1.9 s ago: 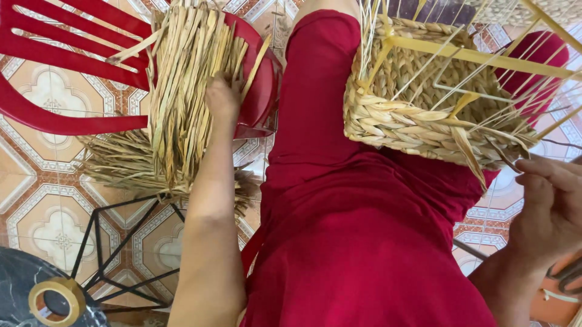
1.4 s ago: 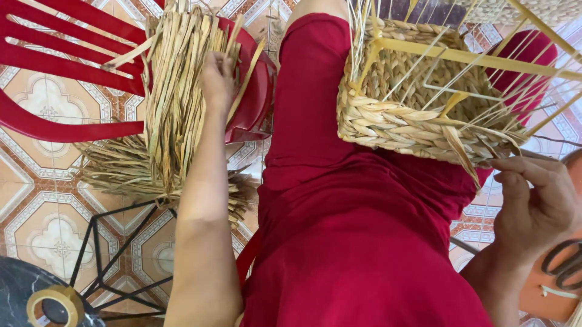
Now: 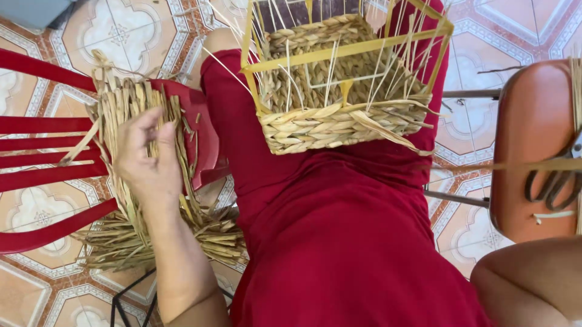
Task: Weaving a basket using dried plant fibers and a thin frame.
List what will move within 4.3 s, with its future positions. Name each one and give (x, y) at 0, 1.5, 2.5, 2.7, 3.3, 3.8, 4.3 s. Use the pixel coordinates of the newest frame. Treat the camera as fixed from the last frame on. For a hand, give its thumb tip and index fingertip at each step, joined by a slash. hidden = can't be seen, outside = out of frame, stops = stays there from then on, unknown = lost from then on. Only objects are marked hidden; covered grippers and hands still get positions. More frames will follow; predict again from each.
woven basket with yellow frame: (338, 82) (334, 68) (328, 71) (330, 69) (327, 65) (326, 68) (333, 71)
dried fiber strand: (518, 166) (446, 108) (460, 82) (404, 102) (411, 95) hidden hidden
left hand: (168, 122)/(157, 110) (364, 96)/(359, 87) (368, 102)/(365, 97) (375, 102)/(375, 100) (350, 104)/(344, 91) (389, 107)/(387, 102) (392, 102)/(384, 97)
right hand: (520, 130)/(517, 130) (384, 139)/(393, 130) (395, 113)/(398, 110) (406, 112)/(408, 96) (432, 125)/(438, 121) (411, 119)/(418, 116) (431, 99)/(428, 90)

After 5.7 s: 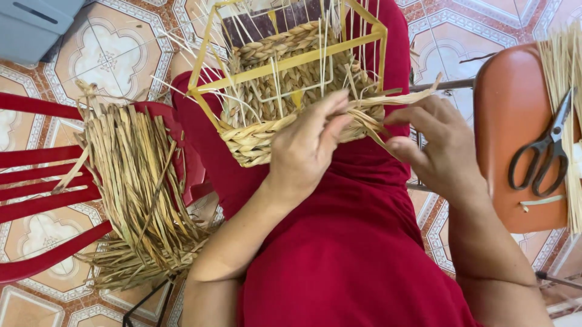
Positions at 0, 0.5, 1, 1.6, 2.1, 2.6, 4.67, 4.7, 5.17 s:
woven basket with yellow frame: (293, 80) (290, 78) (292, 81) (291, 82) (299, 81) (323, 84) (284, 94) stops
long dried fiber strand: hidden hidden hidden hidden hidden hidden outside (46, 128) (457, 155)
left hand: (347, 118)/(341, 103) (360, 87)/(356, 79) (376, 103)/(363, 108) (376, 94)/(371, 95) (344, 131)/(361, 112) (226, 256)/(232, 239) outside/(11, 173) (31, 162)/(44, 169) (341, 165)/(343, 142)
right hand: (385, 138)/(394, 120) (396, 137)/(386, 113) (418, 92)/(413, 92) (384, 80)/(385, 48) (408, 72)/(399, 83) (499, 62)/(492, 65) (445, 127)/(448, 90) (445, 127)/(448, 90) (475, 166)/(465, 153)

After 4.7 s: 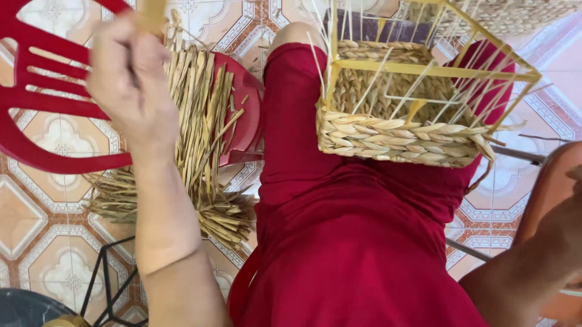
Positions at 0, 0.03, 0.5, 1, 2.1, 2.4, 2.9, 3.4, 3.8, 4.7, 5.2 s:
woven basket with yellow frame: (409, 95) (409, 95) (409, 95) (406, 75) (405, 75) (405, 74) (402, 78) (448, 43) (419, 58) (430, 69) (429, 73)
long dried fiber strand: (152, 14) (223, 25) outside hidden outside outside outside outside (397, 197) (393, 190) (392, 202)
left hand: (153, 48)/(156, 55) (198, 50)/(196, 62) (472, 170)/(486, 149) (496, 108)/(478, 113) (498, 109)/(481, 117) (499, 109)/(481, 120) (513, 115)/(484, 118) (451, 12)/(419, 48) (332, 40)/(326, 39) (331, 70)/(334, 61) (326, 70)/(329, 64)
right hand: outside outside (581, 222)/(567, 207) outside (524, 128)/(548, 119) (501, 145)/(516, 135) (508, 99)/(518, 92) (567, 109)/outside (515, 118)/(536, 90) (494, 116)/(526, 87) (344, 74)/(345, 62)

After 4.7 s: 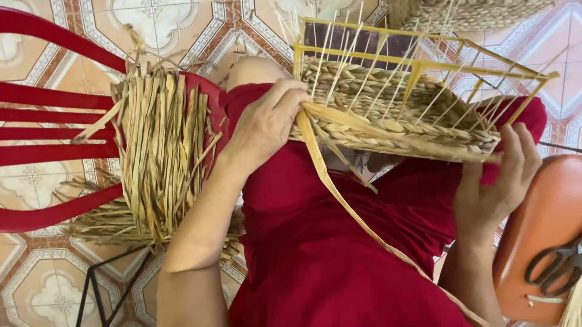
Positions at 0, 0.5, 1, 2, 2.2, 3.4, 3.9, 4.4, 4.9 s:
long dried fiber strand: (368, 232) (369, 240) (388, 237) (428, 126) (414, 110) (430, 143) (471, 167) (380, 161) (380, 158)
left hand: (301, 103)/(304, 96) (297, 101)/(300, 95) (312, 110)/(322, 100) (320, 104)/(320, 100) (318, 96)/(320, 95) (332, 91)/(331, 86) (340, 107)/(335, 100) (350, 105)/(358, 96) (335, 97)/(336, 87)
right hand: (469, 151)/(501, 127) (315, 107)/(316, 93) (348, 129)/(355, 115) (359, 106)/(348, 76) (355, 108)/(346, 107) (359, 147)/(364, 130) (373, 110)/(377, 102) (369, 118)/(381, 110) (392, 132)/(401, 126)

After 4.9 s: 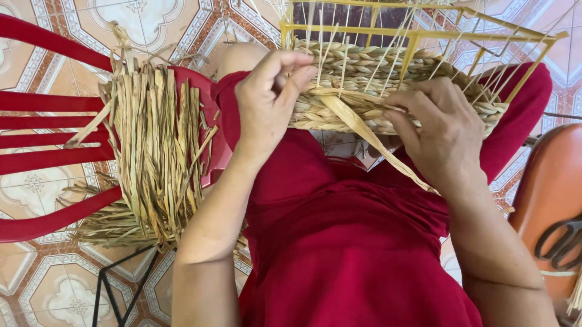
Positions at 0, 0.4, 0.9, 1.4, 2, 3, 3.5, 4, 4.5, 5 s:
woven basket with yellow frame: (400, 71) (400, 69) (400, 72) (402, 69) (405, 73) (405, 76) (404, 77) (385, 84) (374, 85) (375, 84)
long dried fiber strand: (373, 141) (445, 128) (457, 129) (438, 83) (396, 106) (379, 120) (404, 147) (416, 148) stops
left hand: (322, 81)/(322, 69) (354, 94)/(357, 77) (347, 92)/(346, 83) (361, 85)/(365, 81) (353, 76)/(351, 71) (380, 88)/(378, 82) (387, 79)/(391, 81) (155, 118)/(153, 113) (200, 149)/(192, 148) (175, 122)/(165, 121)
right hand: (384, 113)/(392, 107) (383, 123)/(394, 121) (382, 72)/(386, 68) (433, 95)/(442, 56) (413, 135)/(436, 117) (395, 104)/(401, 99) (410, 108)/(426, 113) (459, 118)/(459, 109) (438, 126)/(433, 123) (430, 138)/(423, 133)

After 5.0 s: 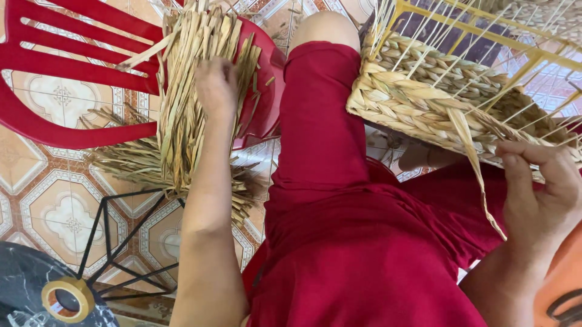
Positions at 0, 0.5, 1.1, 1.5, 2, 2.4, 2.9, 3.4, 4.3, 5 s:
woven basket with yellow frame: (473, 91) (478, 93) (531, 97) (561, 99) (546, 100) (536, 93) (536, 94) (537, 96) (508, 97) (522, 79)
long dried fiber strand: (475, 168) (475, 168) (475, 168) (475, 168) (471, 186) (454, 179) (446, 152) (537, 109) (490, 110) (475, 108)
wide dried fiber strand: hidden (232, 72) (410, 118) outside outside outside outside outside (515, 173) (500, 169)
left hand: (232, 72)/(224, 67) (236, 70)/(234, 67) (370, 120)/(377, 124) (466, 133)/(475, 120) (489, 118)/(495, 109) (460, 128)/(459, 122) (496, 101)/(494, 87) (494, 124)/(484, 117) (485, 104)/(486, 106) (474, 79)/(488, 61)
right hand: (511, 164)/(507, 156) (507, 158)/(502, 151) (446, 152)/(448, 114) outside (544, 158)/(559, 153) (488, 123)/(507, 100) (480, 157)/(504, 151) (540, 132)/(576, 130) (551, 108)/(557, 92) outside

